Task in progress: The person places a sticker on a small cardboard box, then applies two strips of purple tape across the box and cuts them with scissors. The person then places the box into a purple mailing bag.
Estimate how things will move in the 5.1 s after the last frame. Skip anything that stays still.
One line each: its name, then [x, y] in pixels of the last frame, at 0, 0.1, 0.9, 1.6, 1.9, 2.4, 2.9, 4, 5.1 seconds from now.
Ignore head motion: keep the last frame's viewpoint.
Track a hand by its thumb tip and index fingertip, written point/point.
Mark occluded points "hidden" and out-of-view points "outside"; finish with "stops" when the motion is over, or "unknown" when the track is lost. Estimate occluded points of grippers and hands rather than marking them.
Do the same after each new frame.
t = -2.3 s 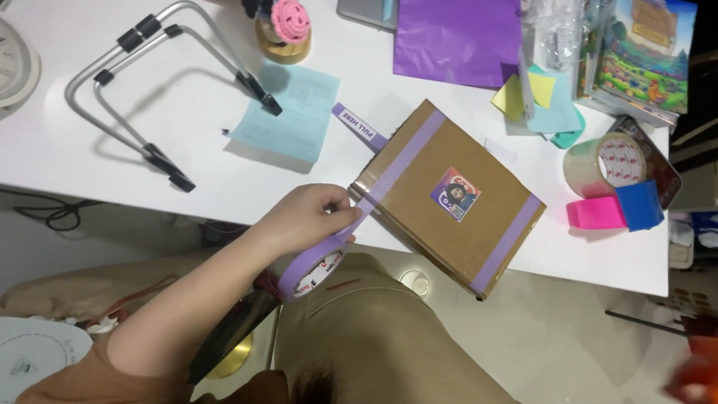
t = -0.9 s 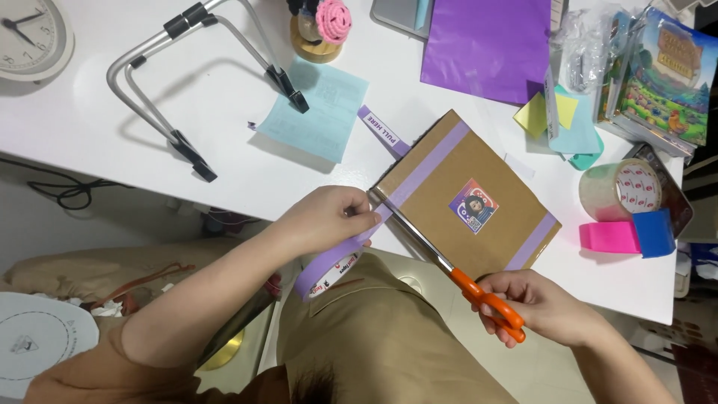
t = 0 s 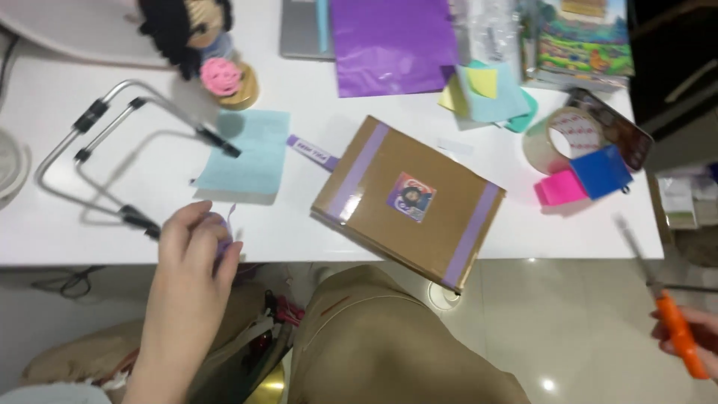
small cardboard box: [408, 202] [408, 202] [408, 202] [408, 202] [411, 201] [425, 219] [434, 227] [449, 148] [444, 140]
purple tape roll: [213, 238] [204, 235] [209, 222] [306, 281] [283, 267] [236, 233] stops
orange-handled scissors: [664, 303] [701, 308] [627, 252] stops
left hand: [235, 248]/[224, 238] [244, 239]/[236, 231] [251, 219]/[230, 184] [313, 308]/[292, 308] [320, 278]/[288, 298] [306, 252]/[291, 235] [382, 274]/[380, 247] [419, 237]/[411, 175] [381, 209]/[343, 158]
right hand: [662, 346]/[653, 311] [680, 340]/[672, 312] [610, 271]/[626, 280] [531, 267]/[535, 244] [408, 313]/[413, 235] [473, 292]/[457, 250] [494, 294]/[473, 256] [438, 201]/[472, 139] [543, 78]/[537, 70]

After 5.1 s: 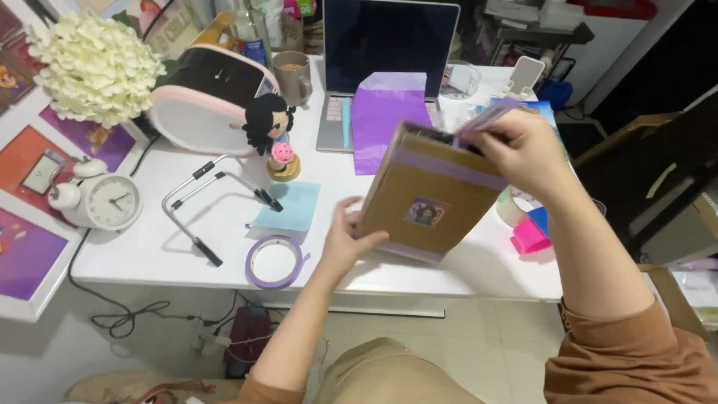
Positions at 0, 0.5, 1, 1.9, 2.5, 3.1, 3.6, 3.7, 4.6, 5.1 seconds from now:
small cardboard box: [429, 196] [418, 205] [401, 213] [423, 204] [419, 231] [419, 236] [415, 236] [414, 239] [418, 258] [424, 257]
left hand: [383, 238]/[357, 206] [383, 212]/[389, 216] [379, 214]/[402, 221] [372, 219]/[376, 210] [385, 246]/[354, 205] [386, 250]/[355, 205] [384, 241]/[353, 207] [381, 232]/[354, 203] [363, 216]/[363, 206] [373, 215]/[371, 201]
right hand: [466, 139]/[462, 136] [457, 134]/[462, 143] [407, 128]/[450, 142] [484, 109]/[483, 131] [515, 225]/[511, 224] [493, 249]/[508, 236] [485, 246]/[496, 239] [496, 246]/[504, 239] [494, 294]/[464, 291] [520, 270]/[502, 253]

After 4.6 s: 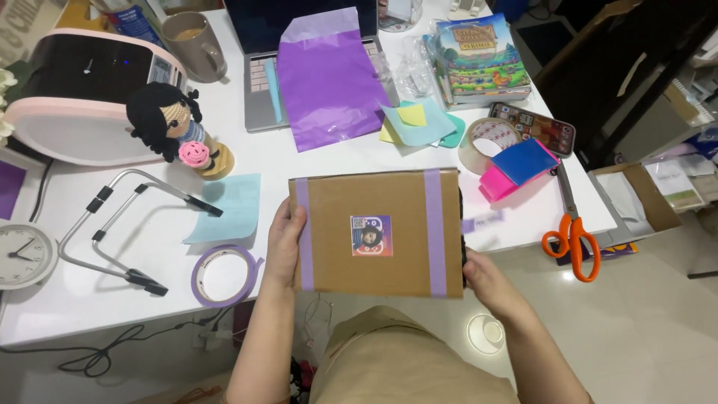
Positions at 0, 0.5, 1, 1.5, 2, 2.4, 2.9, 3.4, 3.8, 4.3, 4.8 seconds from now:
small cardboard box: [377, 233] [383, 231] [381, 228] [383, 231] [393, 237] [471, 201] [492, 206] [563, 242] [566, 252] [499, 270] [464, 239]
purple mailing bag: [330, 82] [330, 82] [330, 82] [330, 82] [330, 82] [326, 78] [325, 81] [288, 220] [353, 202] [346, 213] [323, 195]
left hand: [302, 203]/[306, 187] [313, 200]/[313, 179] [313, 202]/[311, 183] [314, 204]/[313, 189] [317, 199]/[325, 188] [322, 130]/[292, 123] [302, 115]/[292, 94] [291, 158]/[288, 102] [302, 129]/[316, 109] [366, 144]/[362, 123] [410, 246]/[404, 214]
right hand: [463, 257]/[435, 253] [487, 225]/[467, 207] [505, 220]/[479, 215] [530, 216]/[494, 224] [463, 266]/[446, 237] [522, 250]/[518, 211] [545, 256]/[527, 229] [593, 273]/[566, 225] [613, 289]/[594, 247] [566, 306]/[552, 280] [537, 282]/[515, 260]

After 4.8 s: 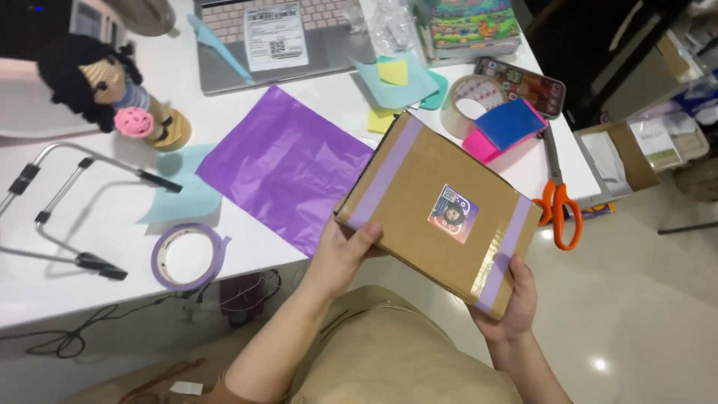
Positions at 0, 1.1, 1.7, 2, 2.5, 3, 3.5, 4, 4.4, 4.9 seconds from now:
small cardboard box: [440, 213] [435, 204] [490, 218] [466, 247] [468, 239] [474, 255] [480, 267] [446, 269] [450, 225] [448, 233]
left hand: [379, 225]/[375, 188] [398, 239]/[389, 213] [368, 252]/[353, 209] [353, 241]/[326, 230] [337, 249]/[333, 244] [344, 247]/[334, 244] [330, 233]/[329, 238] [341, 231]/[335, 231] [334, 231]/[330, 229] [339, 224]/[337, 224]
right hand: [514, 255]/[493, 232] [479, 263]/[471, 225] [540, 269]/[536, 228] [529, 276]/[516, 245] [528, 261]/[521, 241] [541, 275]/[530, 249] [551, 285]/[538, 257] [513, 275]/[494, 258] [506, 252]/[498, 231] [502, 264]/[493, 245]

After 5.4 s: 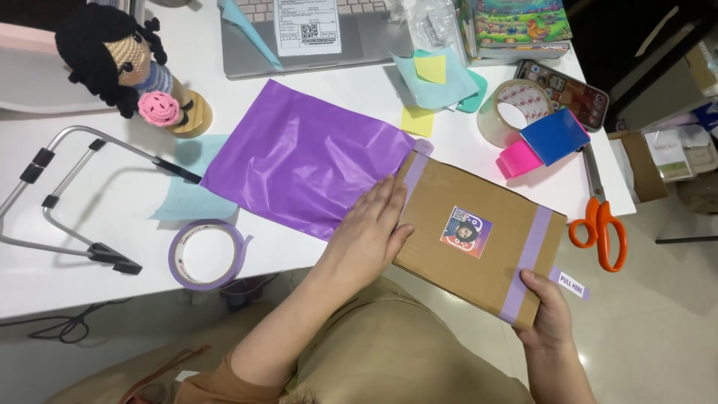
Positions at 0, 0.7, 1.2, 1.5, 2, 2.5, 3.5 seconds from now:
small cardboard box: [471, 238] [468, 232] [460, 232] [459, 229] stops
purple mailing bag: [307, 157] [324, 150] [332, 140] [332, 144] [336, 139] stops
left hand: [411, 228]/[404, 186] [415, 239]/[421, 205] [365, 227]/[354, 213] [363, 238]/[348, 229] [350, 223]/[348, 226] [356, 224]/[357, 187] [353, 221]/[359, 202]
right hand: [525, 273]/[512, 252] [521, 267]/[508, 242] [509, 265]/[503, 240] [512, 260]/[504, 234] [510, 260]/[503, 234] [512, 259]/[502, 232] [513, 263]/[506, 237]

